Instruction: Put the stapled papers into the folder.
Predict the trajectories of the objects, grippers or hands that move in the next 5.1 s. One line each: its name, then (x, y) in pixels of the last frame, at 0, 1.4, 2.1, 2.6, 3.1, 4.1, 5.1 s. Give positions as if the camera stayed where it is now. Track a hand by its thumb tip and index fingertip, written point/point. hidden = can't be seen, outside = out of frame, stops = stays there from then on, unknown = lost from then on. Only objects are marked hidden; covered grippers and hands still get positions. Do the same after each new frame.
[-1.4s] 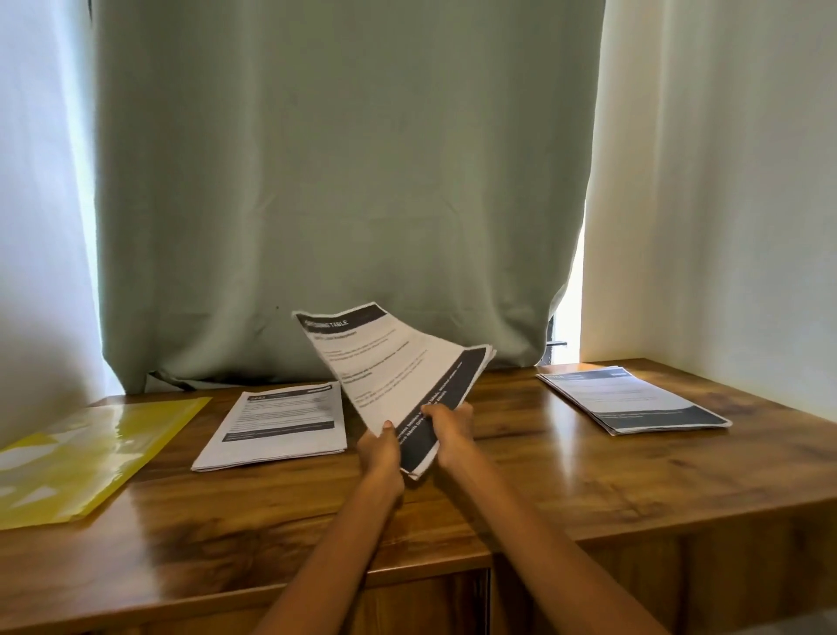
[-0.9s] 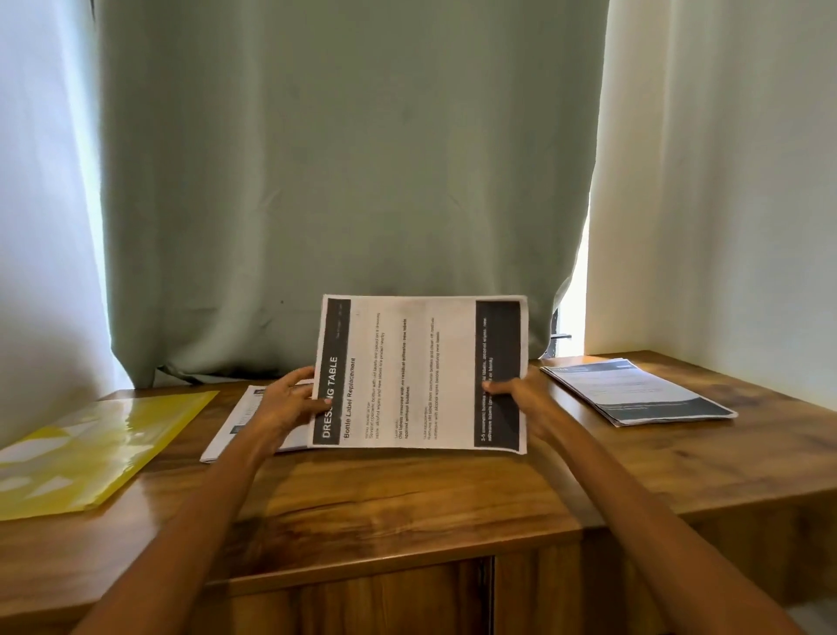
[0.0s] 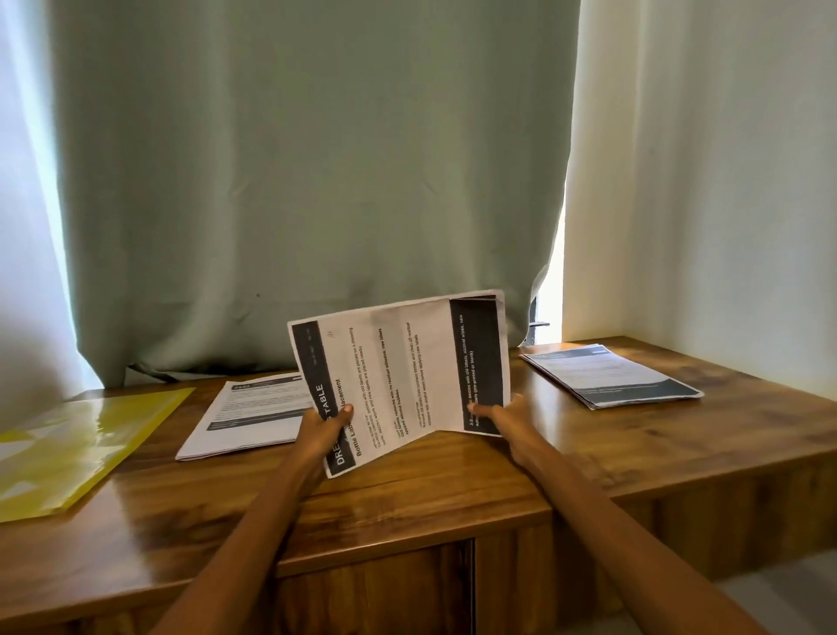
printed papers titled Dressing Table: (399, 373) (361, 348) (393, 322) (397, 339) (391, 364) (313, 339) (286, 308)
blue and metal stapler: hidden hidden hidden hidden hidden (372, 395) (341, 394)
left hand: (352, 408)/(349, 402) (336, 395)/(326, 384) (315, 375)/(310, 371) (357, 376)/(354, 373) (322, 382)/(319, 381) (304, 375)/(296, 378) (285, 361)/(278, 361)
right hand: (472, 405)/(486, 394) (402, 393)/(403, 380) (401, 386)/(405, 372) (402, 384)/(408, 368) (473, 391)/(476, 374) (396, 390)/(403, 380) (346, 398)/(339, 392)

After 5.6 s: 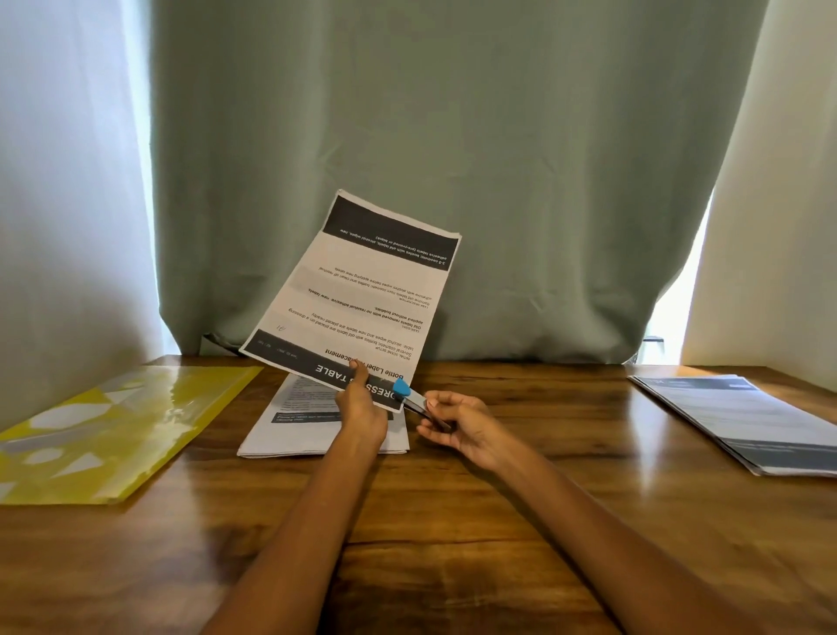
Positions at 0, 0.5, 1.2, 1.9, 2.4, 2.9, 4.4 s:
printed papers titled Dressing Table: (360, 299) (359, 303) (379, 374) (376, 388) (371, 384) (407, 380) (431, 324)
blue and metal stapler: (420, 403) (420, 403) (443, 400) (447, 405) (486, 400) hidden (531, 427)
left hand: (366, 360)/(361, 363) (368, 363)/(363, 367) (407, 385)/(408, 393) (432, 399)/(417, 401) (407, 398)/(401, 396) (408, 371)/(409, 378) (402, 372)/(376, 327)
right hand: (425, 411)/(422, 397) (424, 405)/(427, 395) (452, 402)/(460, 396) (456, 403)/(458, 402) (498, 391)/(503, 392) (456, 403)/(477, 364) (478, 376)/(480, 367)

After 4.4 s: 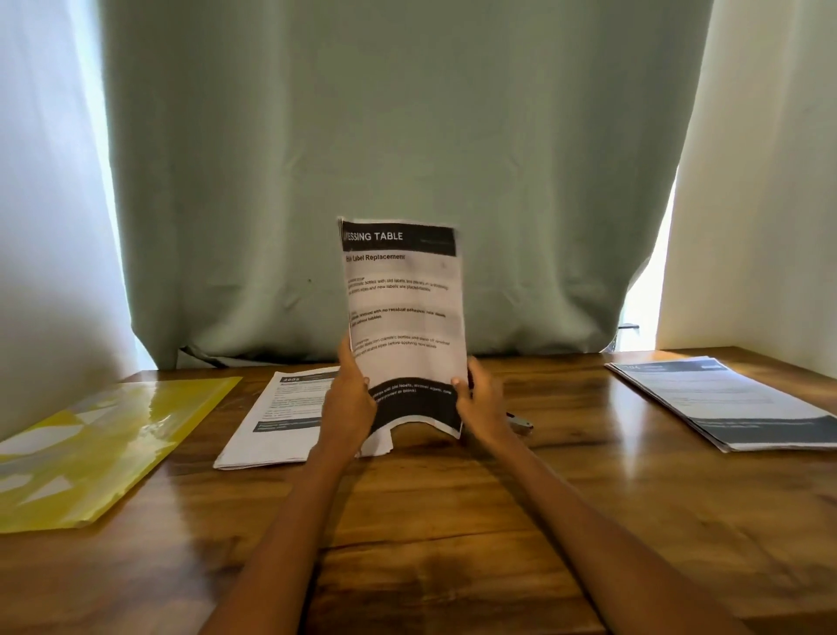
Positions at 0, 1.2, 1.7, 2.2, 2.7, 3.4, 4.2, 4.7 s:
printed papers titled Dressing Table: (404, 323) (335, 346) (325, 345) (375, 377) (379, 405) (395, 401) stops
stack of printed papers: (288, 416) (339, 221) hidden hidden hidden hidden hidden hidden
blue and metal stapler: (519, 423) (519, 423) (519, 423) (519, 423) (519, 423) (492, 410) (418, 406) (418, 406)
left hand: (377, 373)/(348, 330) (283, 357)/(279, 342) (274, 383)/(256, 370) (319, 412)/(301, 403) (330, 430)/(306, 411) (347, 429)/(326, 410) (376, 414)/(344, 375) (585, 399)/(587, 384)
right hand: (453, 372)/(456, 363) (389, 346)/(391, 346) (396, 379)/(407, 366) (432, 390)/(444, 372) (426, 413)/(437, 394) (483, 413)/(497, 388) (452, 381)/(453, 365) (671, 372)/(668, 359)

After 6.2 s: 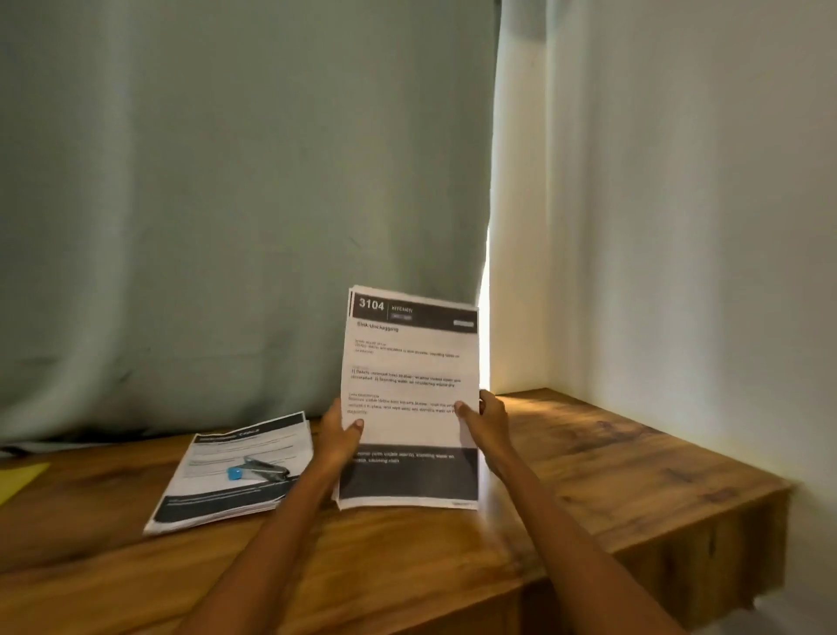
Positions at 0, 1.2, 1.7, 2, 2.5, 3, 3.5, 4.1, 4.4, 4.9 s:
printed sheet numbered 3104: (411, 397) (281, 439) (359, 436) (415, 465) (457, 478) stops
printed sheet numbered 2701: hidden hidden (276, 452) (291, 450) (288, 445) (308, 438) (413, 401) (410, 492) stops
printed sheet numbered 34: hidden hidden hidden hidden hidden hidden (233, 452) (244, 455) (243, 455) (405, 433)
left hand: (359, 420)/(356, 398) (258, 430)/(267, 436) (260, 449)/(273, 456) (245, 448)/(258, 454) (241, 440)/(252, 446) (253, 442)/(263, 444) (242, 445)/(254, 447) (249, 448)/(263, 450) (256, 449)/(270, 451) (243, 449)/(255, 450)
right hand: (456, 405)/(462, 398) (374, 409)/(381, 412) (430, 427)/(425, 433) (461, 449)/(480, 434) (386, 438)/(399, 434) (375, 422)/(372, 431) (463, 406)/(468, 406) (387, 421)/(396, 419) (376, 435)/(381, 431) (462, 433)/(476, 424)

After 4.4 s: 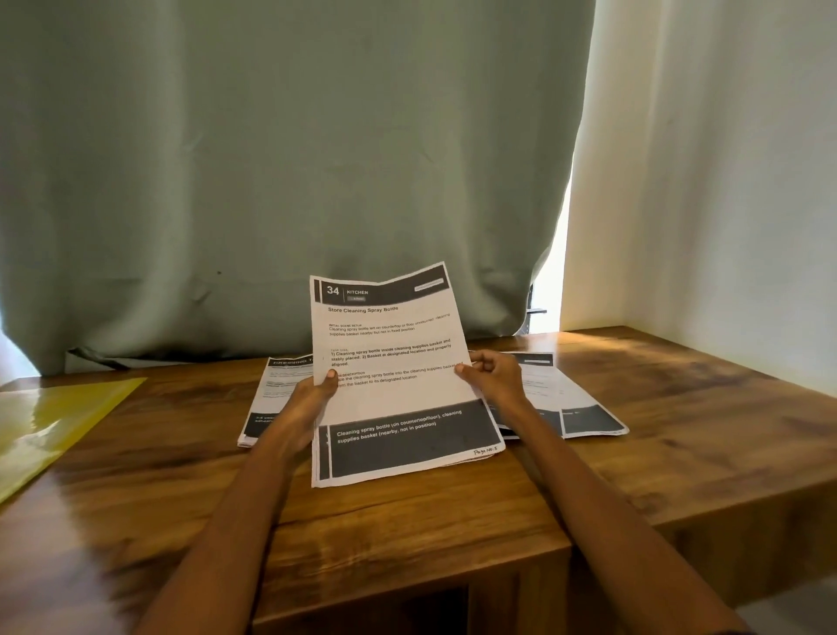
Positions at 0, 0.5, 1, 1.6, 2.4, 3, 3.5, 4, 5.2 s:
printed sheet numbered 34: (396, 373) (525, 362) (563, 385) (563, 385) (563, 385) hidden hidden hidden hidden
printed sheet numbered 2762: hidden (374, 377) (385, 376) (496, 342) (561, 383) stops
printed sheet numbered 1670: hidden hidden hidden (376, 370) (386, 375) (440, 332) (437, 332) (407, 352) (380, 387)
printed sheet numbered 2937: hidden hidden hidden hidden hidden (362, 349) (415, 441) (438, 454) (516, 279)
printed sheet numbered 1623: hidden hidden hidden hidden hidden (332, 377) (337, 385) (407, 478) (407, 478)
left hand: (336, 373)/(348, 376) (322, 373)/(334, 374) (334, 371)/(344, 373) (322, 373)/(331, 374) (329, 374)/(338, 375) (322, 373)/(332, 375) (340, 385)/(346, 384) (359, 376)/(336, 371) (317, 394)/(318, 385)
right hand: (455, 365)/(460, 361) (546, 367)/(562, 359) (449, 377)/(456, 366) (546, 351)/(564, 348) (453, 382)/(457, 375) (507, 352)/(506, 350) (504, 354)/(504, 353) (474, 359)/(472, 358) (590, 291)/(582, 284)

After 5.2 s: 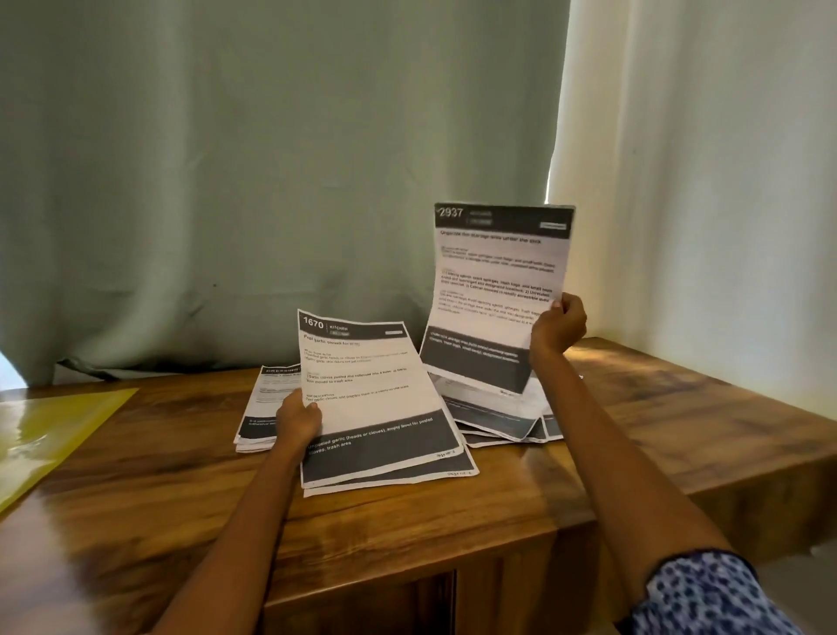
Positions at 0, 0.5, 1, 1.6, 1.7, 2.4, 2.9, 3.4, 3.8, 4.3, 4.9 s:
printed sheet numbered 2701: (488, 436) (488, 436) (488, 436) (488, 436) (488, 436) (488, 436) (488, 436) (488, 436) (488, 436) (488, 436) (541, 418)
printed sheet numbered 2762: (494, 408) (494, 408) (494, 408) (494, 408) (494, 408) (494, 408) (494, 408) (494, 408) (540, 388) (595, 387) (608, 381)
printed sheet numbered 1670: (371, 395) (369, 396) (344, 391) (391, 474) (389, 473) (364, 465) (360, 461) (369, 471) (376, 477) (415, 464) (434, 463)
printed sheet numbered 2937: (497, 295) (498, 266) (435, 330) (389, 366) (386, 371) (350, 374) (342, 371) (357, 381) (375, 395) (417, 378) (436, 375)
printed sheet numbered 1623: (399, 475) (399, 475) (399, 475) (399, 475) (399, 475) (399, 475) (418, 463) (416, 479) stops
left hand: (312, 403)/(312, 395) (310, 404)/(312, 397) (317, 390)/(323, 382) (313, 364)/(339, 378) (335, 378)/(339, 376) (297, 386)/(295, 377) (290, 386)/(286, 377) (305, 390)/(304, 382) (329, 403)/(325, 395) (372, 379)/(368, 374) (390, 378)/(387, 370)
right hand: (563, 306)/(556, 300) (558, 309)/(560, 297) (497, 329)/(492, 325) (449, 356)/(444, 354) (442, 358)/(441, 354) (475, 367)/(472, 369) (428, 415)/(442, 390) (461, 379)/(462, 377) (490, 390)/(505, 396) (548, 371)/(552, 377) (510, 404)/(526, 390)

